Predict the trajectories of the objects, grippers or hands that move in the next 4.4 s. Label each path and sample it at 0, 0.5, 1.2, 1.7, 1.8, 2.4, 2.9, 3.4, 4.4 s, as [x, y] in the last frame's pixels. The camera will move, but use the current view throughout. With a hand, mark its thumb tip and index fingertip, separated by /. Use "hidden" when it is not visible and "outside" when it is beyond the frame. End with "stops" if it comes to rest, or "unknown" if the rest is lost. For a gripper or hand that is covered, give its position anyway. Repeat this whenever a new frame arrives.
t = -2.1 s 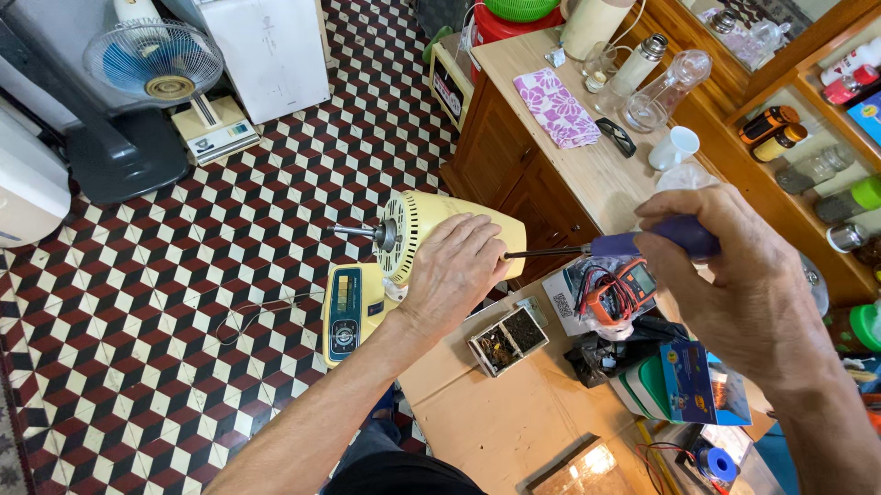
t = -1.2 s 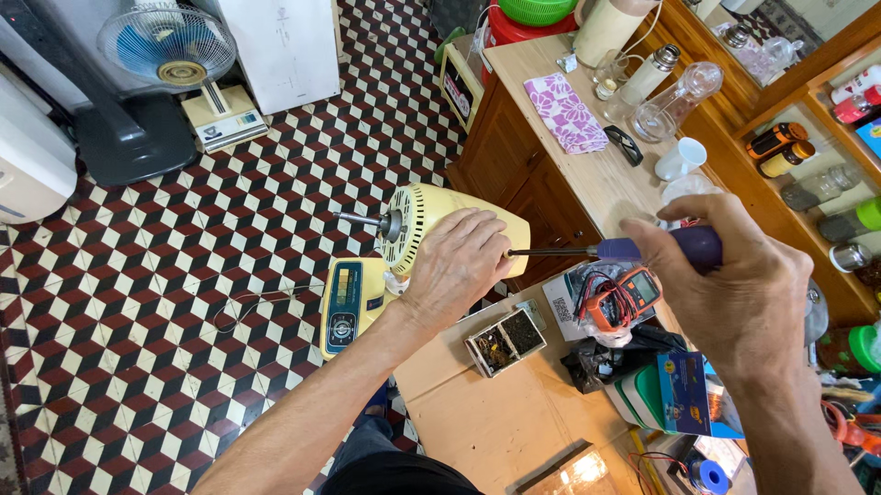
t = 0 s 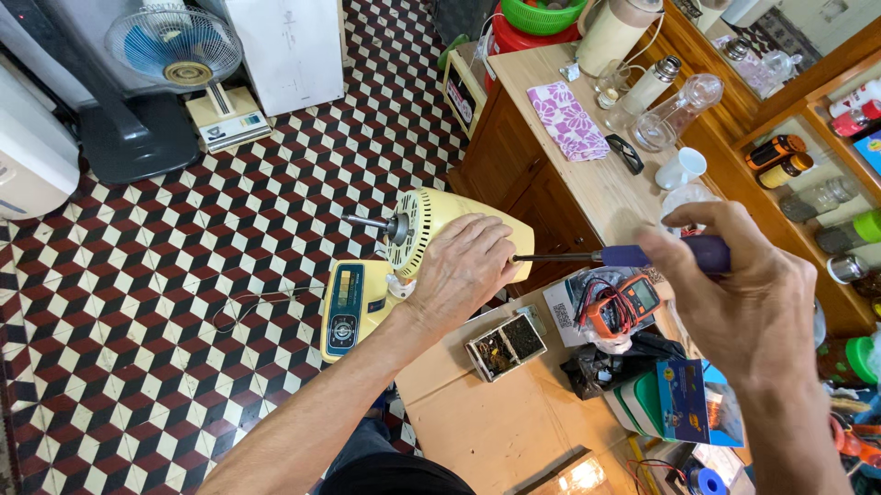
purple-handled screwdriver: [622, 256] [620, 254] [610, 239] [617, 245] [612, 250] [617, 241] [613, 252] [612, 247] [663, 237]
right hand: [650, 245]/[678, 224] [653, 260]/[671, 201] [544, 248]/[543, 243] [546, 256]/[547, 247] [545, 258]/[543, 246] [544, 251]/[541, 244] [546, 254]/[547, 249] [540, 253]/[540, 248] [571, 240]/[569, 239]

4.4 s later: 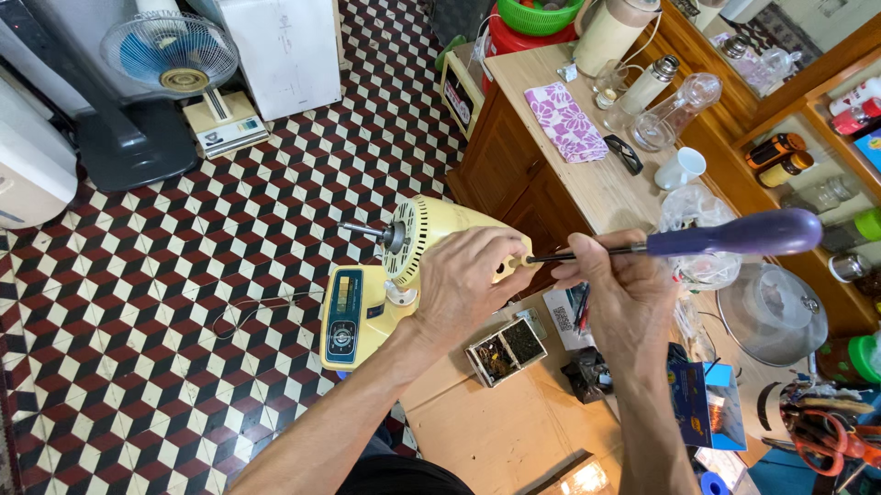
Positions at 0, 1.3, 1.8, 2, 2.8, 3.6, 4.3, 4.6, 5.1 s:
purple-handled screwdriver: [668, 243] outside outside outside outside stops
yellow fan without blades: [420, 261] [312, 274] stops
small cream plastic knob: [512, 263] [520, 449] outside outside outside outside outside outside outside
left hand: [529, 271]/[515, 256] [525, 432]/[521, 433] outside outside outside outside outside outside outside
right hand: [574, 246]/[571, 245] outside outside outside outside outside outside outside outside

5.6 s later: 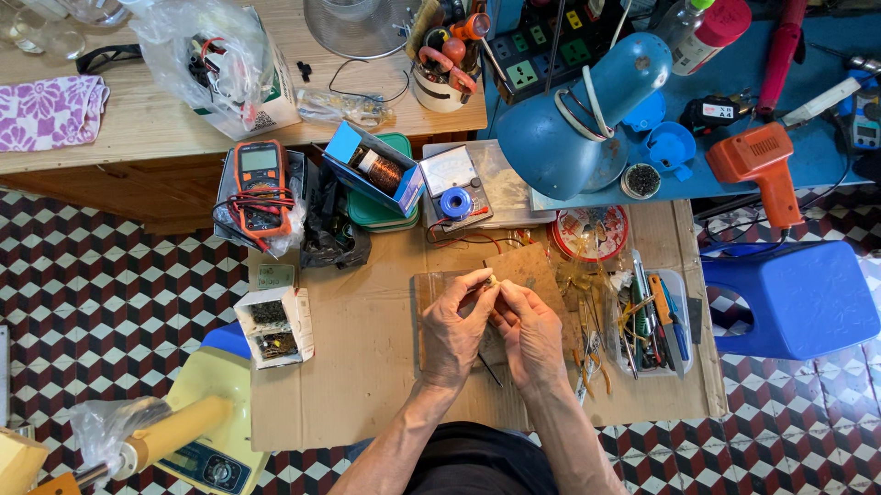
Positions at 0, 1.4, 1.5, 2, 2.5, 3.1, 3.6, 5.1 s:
small cream plastic knob: [491, 281] [503, 279] [513, 274] [530, 282] [526, 277] [522, 273] [494, 276] [312, 406]
thin metal screw: hidden hidden [498, 288] [495, 284] [498, 290] [502, 288] [476, 288] hidden
left hand: [494, 291]/[488, 270] [485, 297]/[490, 292] [485, 299]/[487, 294] [477, 301]/[478, 296] [482, 306]/[483, 299] [487, 298]/[489, 296] [476, 295]/[475, 292] [271, 439]/[299, 404]
right hand: [514, 288]/[504, 284] [517, 281]/[522, 264] [526, 277]/[530, 262] [540, 284]/[540, 273] [536, 280]/[536, 269] [533, 274]/[535, 261] [503, 278]/[505, 259] [321, 404]/[318, 397]

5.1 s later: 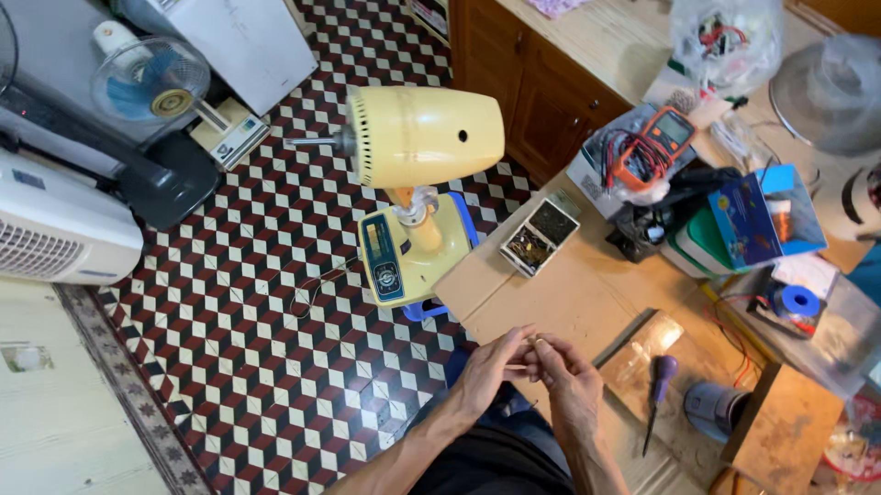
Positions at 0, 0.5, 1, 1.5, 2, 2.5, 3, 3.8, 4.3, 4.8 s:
yellow fan without blades: [417, 172] [417, 172] [420, 157] [398, 148] stops
small cream plastic knob: [534, 340] [473, 300] hidden hidden hidden hidden hidden hidden hidden hidden
clear plastic bag of fan parts: [414, 206] [414, 206] [401, 216] [398, 199] stops
left hand: [511, 332]/[531, 329] [391, 230]/[387, 221] [405, 214]/[402, 199] [409, 219]/[412, 221] [408, 219]/[416, 222] [412, 222]/[416, 224] [411, 225]/[408, 229] [406, 226]/[411, 229] stops
right hand: [547, 347]/[540, 339] [490, 299]/[482, 299] [429, 237]/[421, 249] [425, 221]/[428, 232] [413, 225]/[416, 224] [407, 230]/[411, 230] [420, 226]/[423, 228] [429, 224]/[426, 230] stops

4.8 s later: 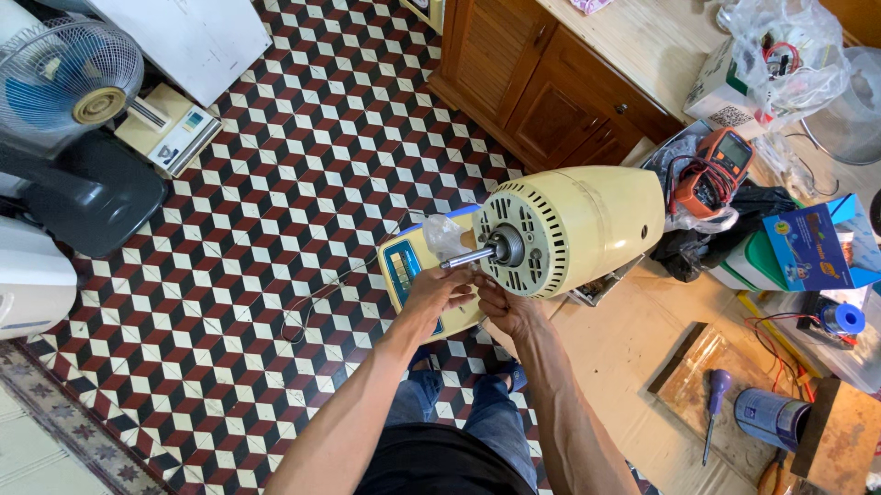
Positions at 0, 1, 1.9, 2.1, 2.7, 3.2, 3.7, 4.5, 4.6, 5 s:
yellow fan without blades: [548, 239] [548, 239] [548, 239] [548, 239] [545, 237] [538, 239] [531, 247] [400, 236] stops
clear plastic bag of fan parts: [445, 237] [446, 230] [445, 235] [448, 233] [437, 247] [438, 236] [415, 216] [674, 429] [734, 437] [877, 469]
left hand: [469, 272]/[473, 274] [467, 261]/[462, 261] [476, 262]/[469, 269] [476, 261]/[466, 264] [465, 256]/[464, 271] [465, 265]/[460, 270] [412, 231]/[407, 233] [680, 407]/[695, 413] [739, 435]/[748, 424] [854, 454]/[841, 447]
right hand: [490, 264]/[482, 272] [496, 256]/[491, 266] [492, 264]/[494, 256] [486, 268]/[489, 255] [495, 266]/[492, 271] [494, 246]/[489, 250] [505, 264]/[500, 272] [717, 447]/[697, 450] [773, 450]/[749, 451] outside

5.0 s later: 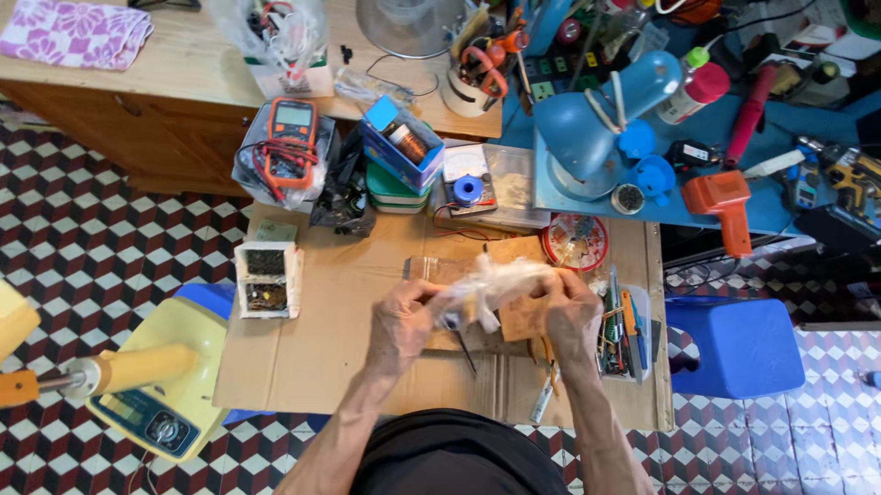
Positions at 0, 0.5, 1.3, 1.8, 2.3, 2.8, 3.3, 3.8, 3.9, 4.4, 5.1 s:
yellow fan without blades: [90, 378] [90, 378] [90, 378] [90, 378] [90, 378] [90, 378] [90, 378] [90, 378] [90, 378] [90, 378] [103, 290]
clear plastic bag of fan parts: [489, 292] [532, 268] [516, 284] [524, 287] [501, 286] [507, 285] [516, 281] [426, 291] [401, 281] [425, 233] [425, 233]
left hand: [450, 297]/[448, 296] [521, 271]/[521, 259] [516, 247]/[509, 250] [523, 272]/[529, 253] [518, 316]/[529, 300] [506, 304]/[508, 291] [501, 283]/[501, 268] [390, 269]/[392, 266] [368, 265]/[366, 264] [195, 340]/[181, 331] outside
right hand: [537, 280]/[526, 287] [578, 282]/[586, 266] [607, 264]/[593, 266] [600, 289]/[588, 298] [527, 277]/[519, 284] [556, 286]/[546, 278] [598, 267]/[598, 253] [475, 262]/[461, 258] [447, 247]/[435, 244] [299, 261]/[295, 233] outside

